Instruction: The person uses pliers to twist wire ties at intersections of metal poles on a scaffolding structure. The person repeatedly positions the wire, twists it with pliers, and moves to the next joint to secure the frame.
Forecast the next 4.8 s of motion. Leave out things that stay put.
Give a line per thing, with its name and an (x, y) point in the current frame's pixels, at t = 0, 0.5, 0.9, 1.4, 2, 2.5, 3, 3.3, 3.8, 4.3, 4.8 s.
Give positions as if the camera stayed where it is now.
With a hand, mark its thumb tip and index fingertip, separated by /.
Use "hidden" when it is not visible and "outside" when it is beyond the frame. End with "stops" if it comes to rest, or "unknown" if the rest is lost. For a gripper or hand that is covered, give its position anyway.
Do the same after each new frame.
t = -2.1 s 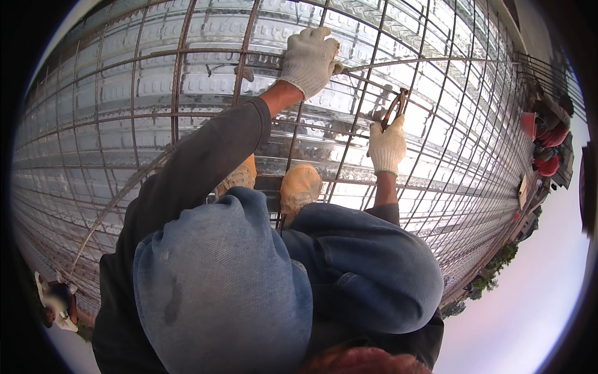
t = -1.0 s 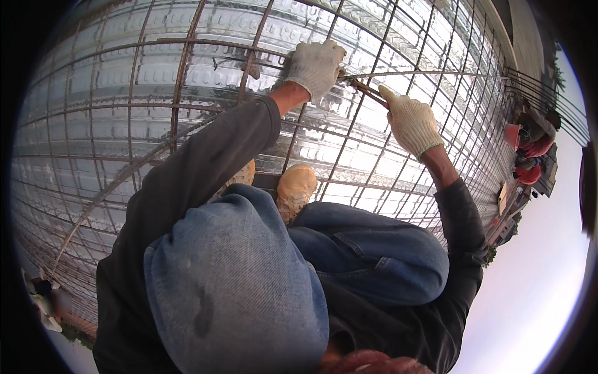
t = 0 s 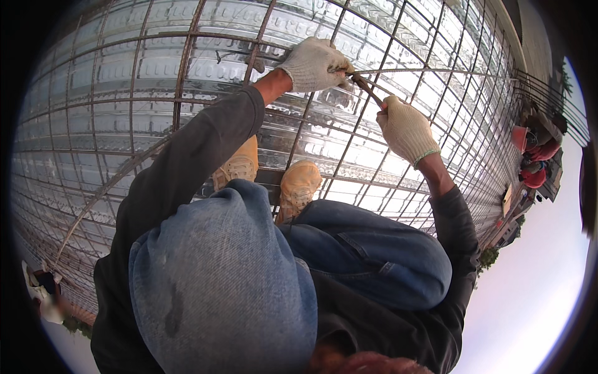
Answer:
metal pincer pliers with orange and black handles: (372, 94) (376, 100) (382, 89) (377, 95) (371, 105) (375, 105) (372, 107) (368, 103) (359, 94) stops
left hand: (342, 74)/(347, 68) (344, 78)/(344, 59) (343, 79)/(339, 65) (348, 79)/(342, 61) (347, 64)/(337, 59) (347, 64)/(340, 57) (345, 69)/(339, 57) (349, 126)/(369, 121) (369, 131)/(375, 123) (359, 137)/(370, 133) (359, 136)/(364, 132)
right hand: (382, 116)/(388, 109) (383, 133)/(390, 116) (400, 99)/(408, 95) (392, 113)/(394, 110) (374, 147)/(386, 122) (381, 133)/(375, 129) (387, 120)/(373, 119) (372, 126)/(363, 128) (363, 145)/(374, 134) (359, 144)/(348, 147) (350, 153)/(366, 144)

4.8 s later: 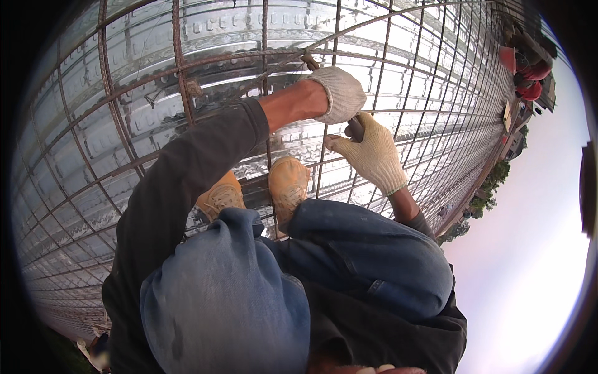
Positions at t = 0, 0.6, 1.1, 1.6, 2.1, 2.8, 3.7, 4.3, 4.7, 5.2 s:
metal pincer pliers with orange and black handles: (318, 71) (316, 74) (314, 73) (316, 75) (311, 70) (312, 69) (307, 94) (327, 69) (330, 25) (388, 41)
left hand: (335, 112)/(339, 105) (328, 114)/(329, 106) (332, 113)/(332, 106) (324, 116)/(332, 106) (324, 108)/(330, 101) (318, 106)/(319, 101) (324, 129)/(324, 128) (159, 56)/(139, 49) (151, 40)/(150, 29) (318, 166)/(329, 150)
right hand: (329, 141)/(344, 121) (326, 140)/(331, 132) (324, 134)/(320, 131) (326, 136)/(337, 118) (319, 130)/(321, 127) (313, 132)/(323, 124) (314, 162)/(310, 150) (334, 112)/(318, 86) (361, 83)/(359, 72) (391, 78)/(388, 72)

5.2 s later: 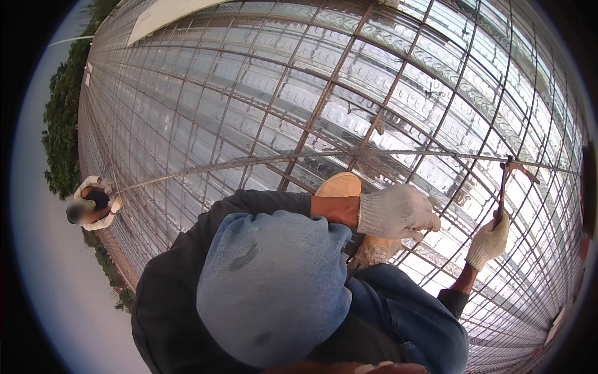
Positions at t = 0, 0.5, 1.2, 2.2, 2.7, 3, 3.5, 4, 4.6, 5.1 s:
metal pincer pliers with orange and black handles: (506, 182) (490, 194) stops
thin tie wire: hidden hidden hidden hidden hidden hidden (439, 172) (439, 189) (437, 186) hidden
left hand: (423, 231)/(438, 223) (294, 66)/(295, 65) (296, 55)/(294, 55) (331, 41)/(342, 51) (431, 148)/(434, 153) (444, 162)/(443, 167) (435, 173)/(434, 177) (438, 202)/(431, 204) (426, 192)/(425, 195) (425, 219)/(422, 223)
right hand: (496, 216)/(496, 210) (473, 223)/(476, 218) (463, 211)/(477, 207) (390, 194)/(386, 181) (470, 183)/(469, 161) (453, 176)/(456, 158) (448, 178)/(452, 163) (450, 184)/(444, 175) (448, 194)/(439, 177) (505, 199)/(501, 188)

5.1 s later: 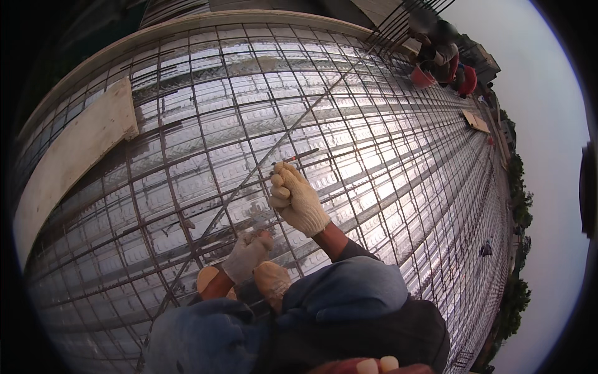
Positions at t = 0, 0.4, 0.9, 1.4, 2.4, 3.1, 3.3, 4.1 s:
metal pincer pliers with orange and black handles: (291, 162) (291, 162) (291, 162) (291, 162) (291, 162) (291, 162) (291, 162) (292, 190)
left hand: (267, 240)/(268, 245) (282, 258)/(282, 261) (279, 269)/(279, 273) (292, 289)/(297, 289) (249, 288)/(244, 279) (256, 278)/(250, 273) stops
right hand: (285, 168)/(276, 167) (346, 139)/(338, 132) (366, 129)/(359, 124) (351, 119)/(338, 120) (329, 86)/(324, 74) (283, 107)/(283, 97) (274, 122)/(274, 111) (246, 191)/(248, 193)

